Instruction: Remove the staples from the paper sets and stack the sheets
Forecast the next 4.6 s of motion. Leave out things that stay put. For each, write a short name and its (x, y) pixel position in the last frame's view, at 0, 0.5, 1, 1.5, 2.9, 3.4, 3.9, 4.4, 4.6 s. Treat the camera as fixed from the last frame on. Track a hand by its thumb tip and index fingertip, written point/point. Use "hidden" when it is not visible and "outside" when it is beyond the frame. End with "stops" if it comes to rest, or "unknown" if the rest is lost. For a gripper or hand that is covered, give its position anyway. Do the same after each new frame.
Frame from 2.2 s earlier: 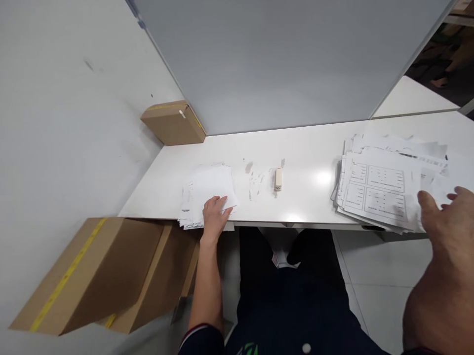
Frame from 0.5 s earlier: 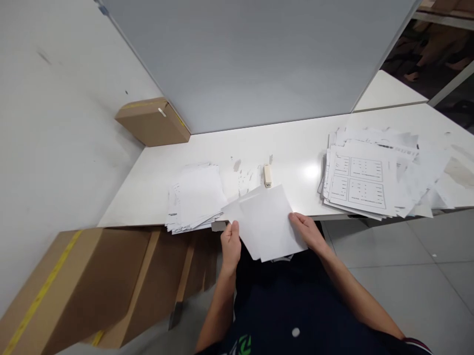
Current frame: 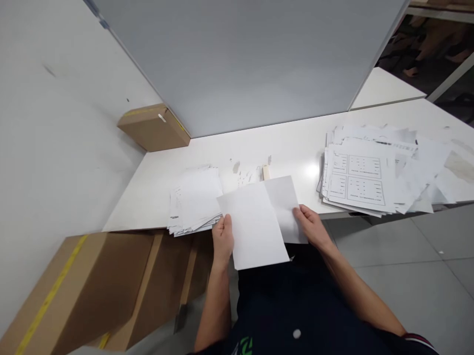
white paper set with a column of print: (261, 221) (261, 216) (262, 194) (262, 195) (291, 209) (306, 198) (355, 177) stops
left hand: (229, 217)/(233, 220) (242, 211)/(244, 215) (240, 199)/(241, 199) (242, 196)/(243, 204) (258, 194)/(265, 181) (259, 195)/(262, 181) (220, 212)/(215, 204) (219, 212)/(218, 206) (216, 209)/(219, 207)
right hand: (296, 209)/(292, 214) (281, 217)/(278, 220) (284, 200)/(279, 198) (281, 198)/(275, 193) (300, 209)/(297, 208) (320, 200)/(318, 198) (377, 175)/(385, 167) (296, 209)/(294, 202) (291, 211)/(288, 206)

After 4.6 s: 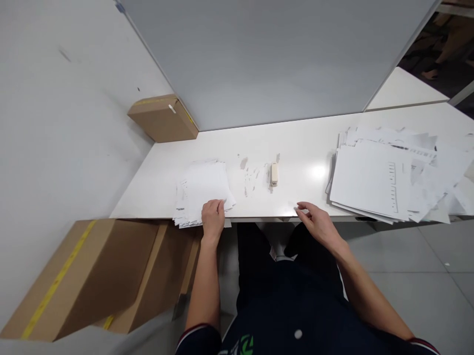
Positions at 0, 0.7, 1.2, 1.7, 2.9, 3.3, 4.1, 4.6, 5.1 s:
blank white paper set: (208, 189) (209, 189) (251, 211) (264, 213) (260, 213) (266, 218) (274, 191) (274, 186) (287, 214)
left hand: (222, 203)/(225, 202) (213, 200)/(213, 202) (275, 236)/(272, 238) (216, 210)/(216, 200) (242, 225)/(248, 219) (244, 226)/(243, 227) (260, 188)/(254, 183) (257, 190)/(257, 185) (263, 199)/(259, 190)
right hand: (299, 211)/(296, 205) (286, 218)/(282, 214) (259, 212)/(257, 216) (274, 219)/(270, 218) (279, 211)/(273, 223) (279, 224)/(274, 221) (290, 195)/(284, 188) (288, 195)/(282, 190) (300, 217)/(295, 215)

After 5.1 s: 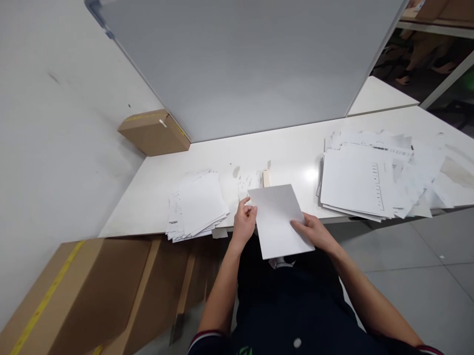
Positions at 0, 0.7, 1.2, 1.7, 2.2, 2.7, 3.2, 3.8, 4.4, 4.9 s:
blank white paper set: (280, 220) (290, 214) (289, 214) (355, 180) (360, 179) stops
paper set printed with tables: hidden hidden hidden (201, 199) (201, 198) (224, 196) (262, 227) (264, 220) (262, 223) (266, 196)
left hand: (255, 206)/(251, 198) (259, 197)/(262, 184) (257, 199)/(264, 186) (228, 213)/(226, 206) (219, 215)/(218, 211) (231, 224)/(234, 219) (242, 231)/(243, 239) (221, 224)/(227, 223) (241, 220)/(246, 225) (243, 207)/(242, 204)
right hand: (293, 222)/(289, 219) (299, 219)/(296, 216) (300, 218)/(296, 213) (370, 186)/(383, 181) (327, 203)/(332, 191) (270, 215)/(262, 217) (275, 225)/(272, 224) (301, 213)/(297, 217) (287, 220)/(278, 222) (288, 206)/(281, 200)

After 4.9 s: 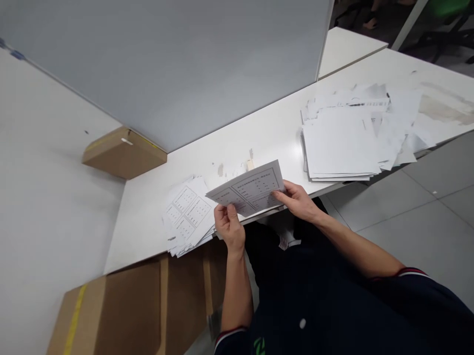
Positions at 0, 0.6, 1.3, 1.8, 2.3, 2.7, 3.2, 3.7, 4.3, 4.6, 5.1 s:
paper set printed with tables: (250, 189) (264, 214) (253, 180) (251, 181) (292, 220) (284, 203) (281, 199) (317, 160) (340, 146) stops
paper set printed with tables: (188, 212) (188, 212) (188, 212) (188, 212) (188, 212) (188, 212) (188, 212) (188, 212) (188, 212) (187, 208) (197, 203)
left hand: (231, 207)/(229, 203) (231, 200)/(230, 193) (242, 193)/(237, 185) (242, 195)/(241, 187) (246, 195)/(246, 189) (248, 189)/(247, 177) (249, 191)/(253, 177) (246, 190)/(245, 177) (211, 216)/(198, 210) (203, 219)/(202, 216) (204, 218)/(203, 224)
right hand: (275, 193)/(268, 188) (273, 189)/(270, 190) (274, 183)/(267, 178) (277, 186)/(269, 182) (303, 214)/(295, 210) (294, 200)/(288, 200) (290, 196)/(285, 194) (329, 166)/(327, 161) (323, 171)/(322, 161) (277, 207)/(272, 202) (266, 214)/(261, 210)

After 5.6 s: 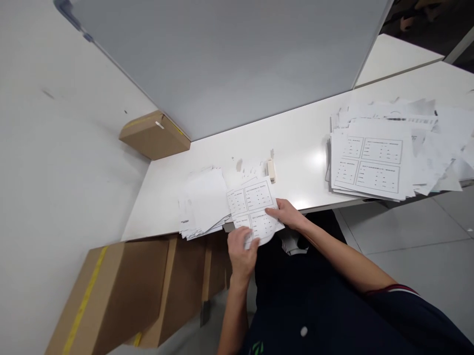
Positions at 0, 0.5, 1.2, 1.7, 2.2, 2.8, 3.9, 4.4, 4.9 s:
paper set printed with tables: (254, 210) (270, 217) (265, 219) (267, 216) (270, 190) (268, 193) (298, 205) (298, 205) (370, 156)
left hand: (254, 236)/(250, 231) (241, 217)/(243, 216) (238, 218)/(240, 215) (248, 214)/(241, 208) (251, 199)/(250, 194) (252, 202)/(253, 200) (265, 190)/(267, 177) (264, 191)/(266, 177) (247, 204)/(244, 195)
right hand: (265, 210)/(262, 207) (289, 212)/(282, 217) (295, 210)/(288, 216) (288, 217)/(279, 211) (290, 197)/(283, 189) (292, 198)/(285, 195) (307, 204)/(302, 200) (309, 203)/(304, 199) (389, 158)/(389, 159)

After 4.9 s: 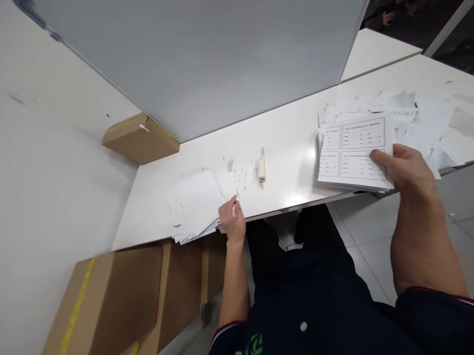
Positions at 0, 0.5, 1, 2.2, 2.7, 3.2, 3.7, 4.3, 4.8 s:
blank white sheet: (199, 201) (201, 198) (204, 195) (267, 207) (267, 208) (266, 210) (265, 210) (282, 224) (267, 221)
sheet printed with tables: hidden hidden (199, 200) (199, 200) (199, 200) (196, 200) (193, 199) (259, 205) (253, 202)
left hand: (238, 205)/(235, 196) (220, 213)/(218, 208) (217, 217)/(216, 214) (211, 212)/(214, 214) (220, 213)/(211, 210) (204, 218)/(210, 225) (205, 218)/(206, 217) (273, 231)/(276, 230) (237, 207)/(235, 204)
right hand: (373, 152)/(374, 152) (309, 189)/(307, 181) (274, 202)/(270, 206) (280, 212)/(274, 211) (279, 213)/(273, 213) (279, 215)/(273, 215) (279, 215)/(272, 214) (276, 211)/(269, 212) (278, 209)/(271, 204)

